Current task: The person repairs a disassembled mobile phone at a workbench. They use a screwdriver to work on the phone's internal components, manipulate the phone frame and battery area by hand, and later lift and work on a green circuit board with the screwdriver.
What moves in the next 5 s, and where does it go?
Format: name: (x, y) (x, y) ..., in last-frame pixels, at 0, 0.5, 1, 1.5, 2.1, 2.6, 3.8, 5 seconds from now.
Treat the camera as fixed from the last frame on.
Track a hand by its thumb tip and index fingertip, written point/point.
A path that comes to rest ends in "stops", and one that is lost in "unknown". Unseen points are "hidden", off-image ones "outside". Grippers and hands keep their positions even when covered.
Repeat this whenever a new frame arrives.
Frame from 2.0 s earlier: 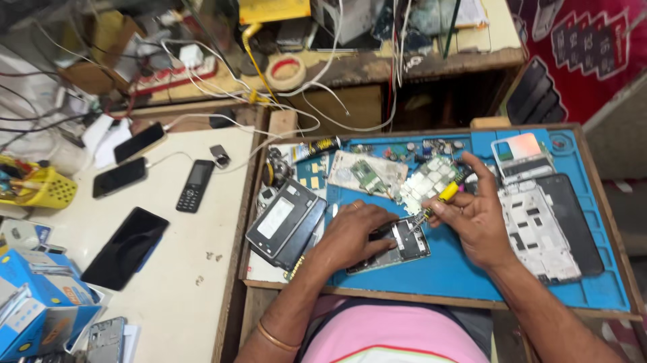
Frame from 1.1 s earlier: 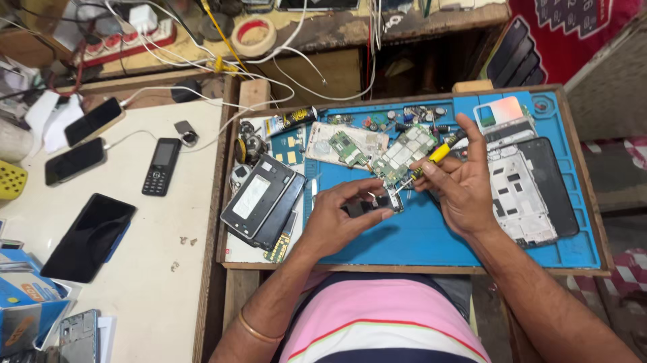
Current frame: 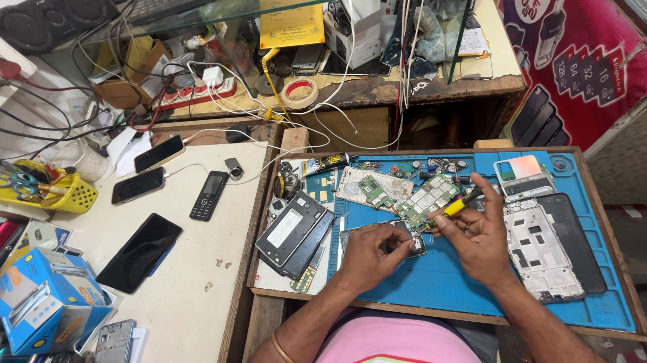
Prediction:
yellow and black screwdriver: (454, 208) (441, 220) (441, 218) (439, 221) (443, 219) (442, 219) (436, 229) (434, 230)
right hand: (443, 222)/(471, 177) (430, 235)/(455, 194) (431, 232)/(456, 189) (427, 235)/(453, 193) (429, 233)/(459, 191) (431, 232)/(466, 192) (428, 241)/(426, 225) (426, 242)/(423, 227)

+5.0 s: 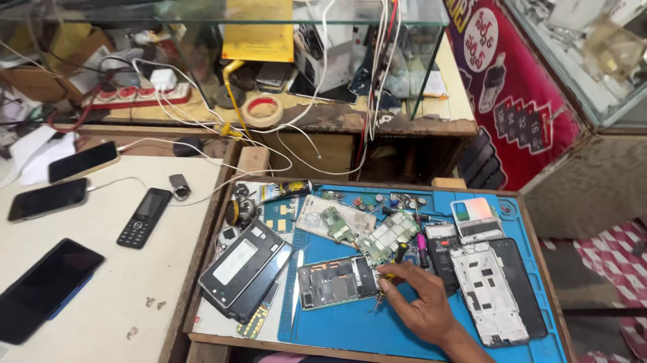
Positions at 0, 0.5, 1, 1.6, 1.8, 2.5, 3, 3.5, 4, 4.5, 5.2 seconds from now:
yellow and black screwdriver: (391, 272) (388, 274) (405, 256) (422, 248) (421, 249) (413, 258) (422, 255) (416, 263) (419, 260) stops
right hand: (383, 285)/(381, 269) (381, 286)/(379, 269) (397, 271)/(427, 226) (409, 260)/(445, 220) (410, 261)/(444, 220) (402, 271)/(432, 231) (408, 266)/(443, 231) (403, 274)/(436, 239) (406, 271)/(441, 236) stops

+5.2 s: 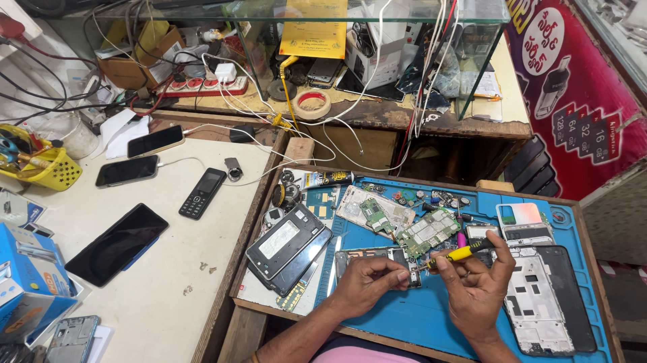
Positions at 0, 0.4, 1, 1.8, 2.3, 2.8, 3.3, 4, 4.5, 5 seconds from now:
yellow and black screwdriver: (459, 253) (458, 253) (458, 255) (456, 259) (456, 261) (452, 262) (457, 262) (460, 264) (455, 274) (462, 268)
left hand: (402, 275)/(407, 277) (401, 274)/(406, 277) (403, 279)/(409, 276) (408, 286)/(401, 282) (407, 285)/(405, 281) (408, 287)/(406, 283) (409, 288)/(408, 283) (405, 288)/(408, 283) stops
right hand: (443, 263)/(484, 233) (443, 262)/(484, 232) (441, 265)/(483, 235) (441, 271)/(482, 241) (440, 272)/(480, 241) (438, 274)/(476, 244) (441, 273)/(483, 242) (444, 274)/(486, 246) (437, 282)/(480, 263) (445, 275)/(488, 254)

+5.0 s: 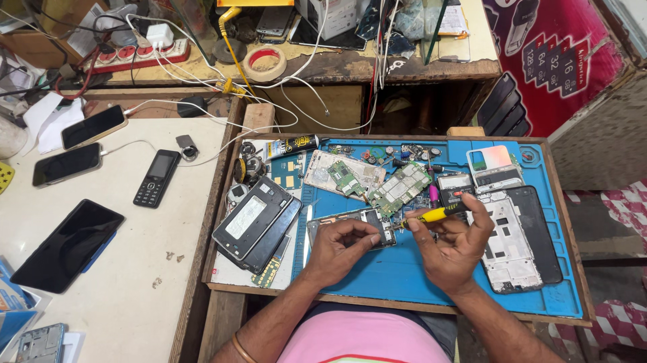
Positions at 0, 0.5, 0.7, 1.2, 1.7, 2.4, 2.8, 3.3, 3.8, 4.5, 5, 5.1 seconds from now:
yellow and black screwdriver: (433, 215) (420, 220) (419, 219) (416, 220) (420, 218) (419, 208) (425, 202) (419, 212) (424, 209) (418, 219) (414, 222) (413, 223)
left hand: (375, 240)/(376, 235) (374, 239)/(375, 234) (374, 238)/(376, 233) (373, 239)/(374, 234) (374, 239)/(373, 234) (374, 241)/(371, 237) (371, 239)/(367, 235) (372, 237)/(367, 236) (369, 229)/(360, 227) (371, 237)/(356, 233) stops
right hand: (417, 225)/(457, 197) (405, 231)/(441, 205) (404, 230)/(439, 206) (401, 230)/(437, 205) (405, 226)/(443, 202) (404, 221)/(441, 184) (411, 213)/(449, 177) (404, 224)/(441, 194) (410, 220)/(447, 189) (403, 229)/(441, 202) (399, 232)/(434, 209) (398, 233)/(434, 211)

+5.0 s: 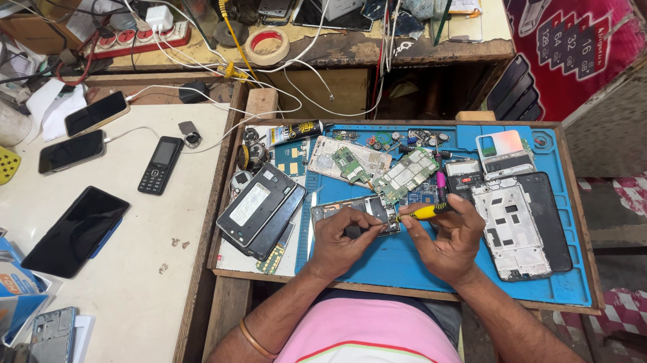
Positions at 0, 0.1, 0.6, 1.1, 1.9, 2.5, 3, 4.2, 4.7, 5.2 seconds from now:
yellow and black screwdriver: (425, 212) (424, 213) (407, 222) (418, 215) (411, 217) (426, 205) (441, 191) (426, 204) (419, 213) (421, 212)
left hand: (379, 228)/(366, 225) (379, 229)/(366, 226) (376, 228)/(363, 228) (379, 227)/(364, 227) (377, 226)/(364, 228) (378, 224)/(376, 218) (362, 212)/(362, 205) (377, 223)/(364, 213) (378, 229)/(365, 219) (378, 226)/(366, 221)
right hand: (409, 222)/(445, 198) (408, 223)/(445, 200) (394, 229)/(423, 216) (404, 225)/(440, 204) (398, 226)/(429, 208) (411, 215)/(447, 188) (425, 202)/(467, 168) (410, 216)/(449, 184) (403, 225)/(440, 198) (405, 221)/(443, 197)

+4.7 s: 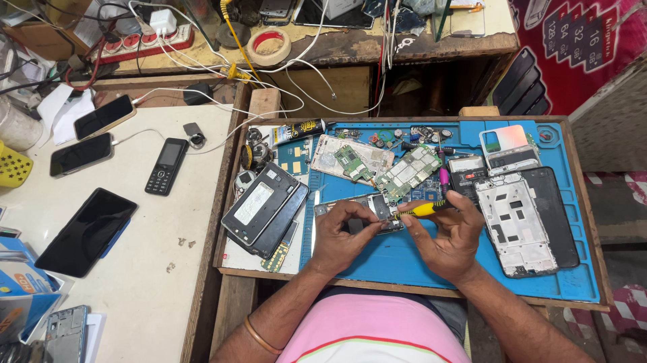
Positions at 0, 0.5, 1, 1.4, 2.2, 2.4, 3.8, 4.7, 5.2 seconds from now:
yellow and black screwdriver: (424, 210) (425, 209) (426, 206) (425, 208) (438, 193) (448, 179) (414, 204) (407, 207) (431, 189)
left hand: (382, 226)/(369, 217) (382, 223)/(370, 218) (384, 223)/(370, 219) (383, 224)/(369, 220) (387, 226)/(368, 220) (387, 226)/(371, 215) (380, 256)/(374, 209) (381, 249)/(373, 204) (380, 255)/(374, 212)
right hand: (407, 222)/(444, 195) (410, 218)/(447, 193) (410, 216)/(449, 189) (410, 217)/(446, 192) (421, 205)/(465, 170) (430, 190)/(474, 152) (405, 220)/(420, 178) (402, 224)/(406, 181) (418, 206)/(441, 156)

